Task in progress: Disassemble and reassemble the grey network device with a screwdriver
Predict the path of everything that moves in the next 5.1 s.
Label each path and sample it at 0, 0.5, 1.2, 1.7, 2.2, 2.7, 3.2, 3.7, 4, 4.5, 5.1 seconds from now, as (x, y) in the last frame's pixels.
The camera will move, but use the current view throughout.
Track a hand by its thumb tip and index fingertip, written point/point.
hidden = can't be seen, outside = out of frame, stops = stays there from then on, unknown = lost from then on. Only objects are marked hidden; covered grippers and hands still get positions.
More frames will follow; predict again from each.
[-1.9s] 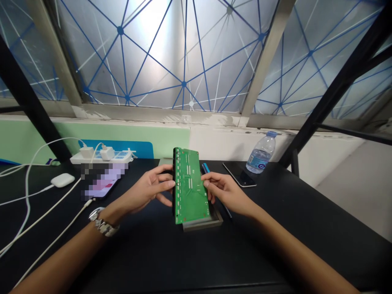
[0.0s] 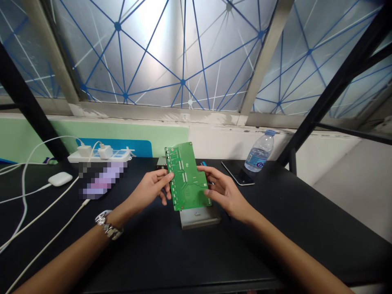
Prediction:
green circuit board: (187, 178) (188, 185) (186, 182) (188, 180) (189, 176) (191, 190) (187, 191) (187, 185) (187, 181) (187, 183) (187, 189)
left hand: (176, 175)/(171, 185) (181, 177)/(181, 188) (176, 174)/(170, 187) (178, 175)/(170, 183) (176, 182)/(176, 176) (182, 188)/(172, 179) (183, 184)/(180, 170) (180, 180)/(181, 172) (179, 180)/(180, 174) (179, 177)/(178, 177) (180, 177)/(184, 177)
right hand: (203, 190)/(196, 170) (199, 225)/(190, 172) (196, 203)/(191, 177) (201, 184)/(199, 180) (203, 181)/(199, 179) (204, 198)/(197, 194) (198, 213)/(185, 195) (201, 192)/(195, 191) (201, 193)/(195, 192) (201, 190)/(196, 192) (197, 199)/(209, 188)

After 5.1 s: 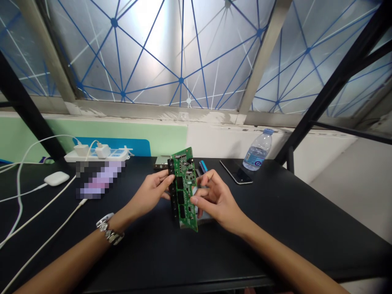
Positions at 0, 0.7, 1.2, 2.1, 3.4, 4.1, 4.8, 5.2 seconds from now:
green circuit board: (184, 189) (186, 184) (183, 187) (175, 184) (182, 182) (189, 185) (184, 196) (182, 192)
left hand: (177, 177)/(182, 176) (174, 177)/(178, 170) (173, 177)/(179, 168) (168, 172)/(175, 171) (159, 172)/(167, 177) (164, 170)/(171, 181) (183, 185)/(181, 194) (173, 176)/(175, 185)
right hand: (193, 198)/(206, 187) (196, 187)/(196, 191) (194, 186)/(195, 193) (185, 217)/(178, 184) (225, 168)/(198, 168) (210, 172)/(203, 172) (204, 176)/(206, 156) (196, 182)/(201, 160)

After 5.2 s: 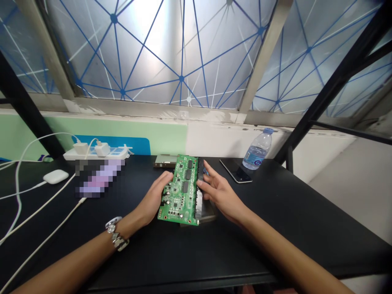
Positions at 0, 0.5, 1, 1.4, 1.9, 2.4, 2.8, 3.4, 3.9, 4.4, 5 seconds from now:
green circuit board: (182, 190) (188, 183) (188, 187) (182, 181) (185, 179) (187, 175) (186, 177) (182, 187) (188, 186) (190, 178) (190, 179)
left hand: (174, 174)/(175, 183) (173, 179)/(185, 171) (181, 193)/(193, 178) (182, 187)/(183, 173) (176, 179)/(176, 165) (173, 174)/(176, 162) (178, 177)/(180, 166) (178, 185)/(187, 171) (186, 187)/(189, 173) (169, 165)/(182, 170) (179, 183)/(185, 167)
right hand: (196, 181)/(202, 158) (202, 176)/(203, 156) (198, 179)/(200, 159) (195, 187)/(194, 186) (196, 201)/(200, 202) (202, 194)/(196, 191) (198, 194)/(192, 172) (186, 210)/(181, 174) (182, 214)/(180, 174) (197, 190)/(187, 179) (197, 185)/(190, 173)

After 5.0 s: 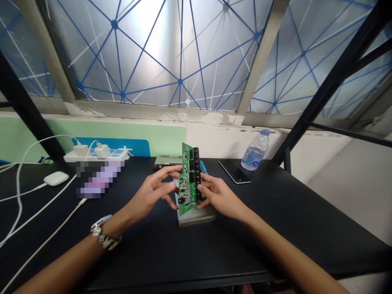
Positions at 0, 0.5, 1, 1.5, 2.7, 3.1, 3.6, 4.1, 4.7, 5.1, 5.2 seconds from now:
green circuit board: (189, 180) (190, 188) (184, 186) (183, 182) (184, 189) (189, 184) (189, 179) (189, 180) (189, 180) (192, 189) (192, 192)
left hand: (177, 183)/(183, 168) (189, 202)/(184, 169) (184, 192)/(180, 168) (176, 178)/(178, 166) (182, 185)/(184, 169) (184, 183)/(184, 166) (173, 175)/(175, 163) (175, 183)/(178, 160) (175, 178)/(179, 165) (180, 187)/(179, 179) (180, 189)/(179, 182)
right hand: (195, 186)/(188, 174) (188, 190)/(183, 176) (192, 187)/(176, 183) (195, 191)/(182, 180) (185, 216)/(174, 179) (187, 208)/(176, 178) (201, 182)/(192, 175) (196, 180)/(191, 177) (200, 180)/(196, 175) (202, 184)/(201, 184) (202, 186)/(200, 177)

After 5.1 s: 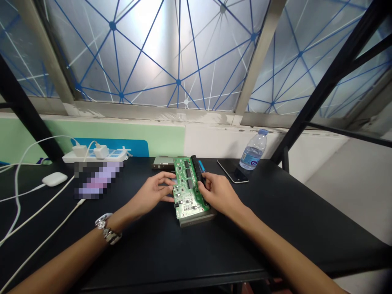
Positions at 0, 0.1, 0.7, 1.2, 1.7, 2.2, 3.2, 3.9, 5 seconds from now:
green circuit board: (190, 189) (191, 191) (191, 195) stops
left hand: (178, 186)/(177, 179) (178, 188)/(177, 181) (177, 190)/(178, 188) (177, 193)/(179, 194) (176, 198)/(179, 197) (178, 202)/(179, 199) (180, 226)/(179, 199) (182, 224)/(181, 197) (154, 183)/(156, 182)
right hand: (200, 183)/(200, 183) (200, 185)/(199, 177) (200, 187)/(196, 176) (199, 190)/(196, 179) (200, 192)/(194, 181) (202, 195)/(195, 183) (199, 195)/(199, 182) (205, 194)/(203, 180) (210, 208)/(205, 191)

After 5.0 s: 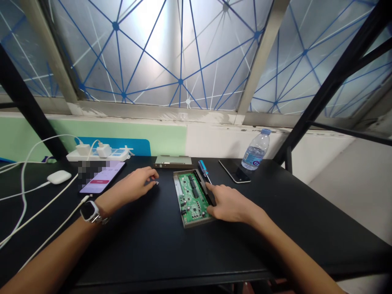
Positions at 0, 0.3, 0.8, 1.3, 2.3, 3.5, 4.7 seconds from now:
green circuit board: (193, 198) (188, 197) (187, 197) (187, 198) (187, 198) (184, 198) (181, 198)
grey metal casing tray: (194, 198) (188, 198) (187, 197) (188, 198) (188, 198) (184, 198) (182, 198)
left hand: (155, 182)/(157, 181) (156, 183)/(158, 184) (157, 182)/(157, 185) (156, 182)/(157, 184) (168, 181)/(166, 184) (172, 175)/(165, 185) (173, 176)/(164, 192)
right hand: (212, 208)/(206, 191) (204, 210)/(201, 192) (201, 196)/(200, 183) (199, 195)/(200, 182) (198, 192)/(196, 179) (197, 199)/(193, 182) (208, 182)/(211, 185)

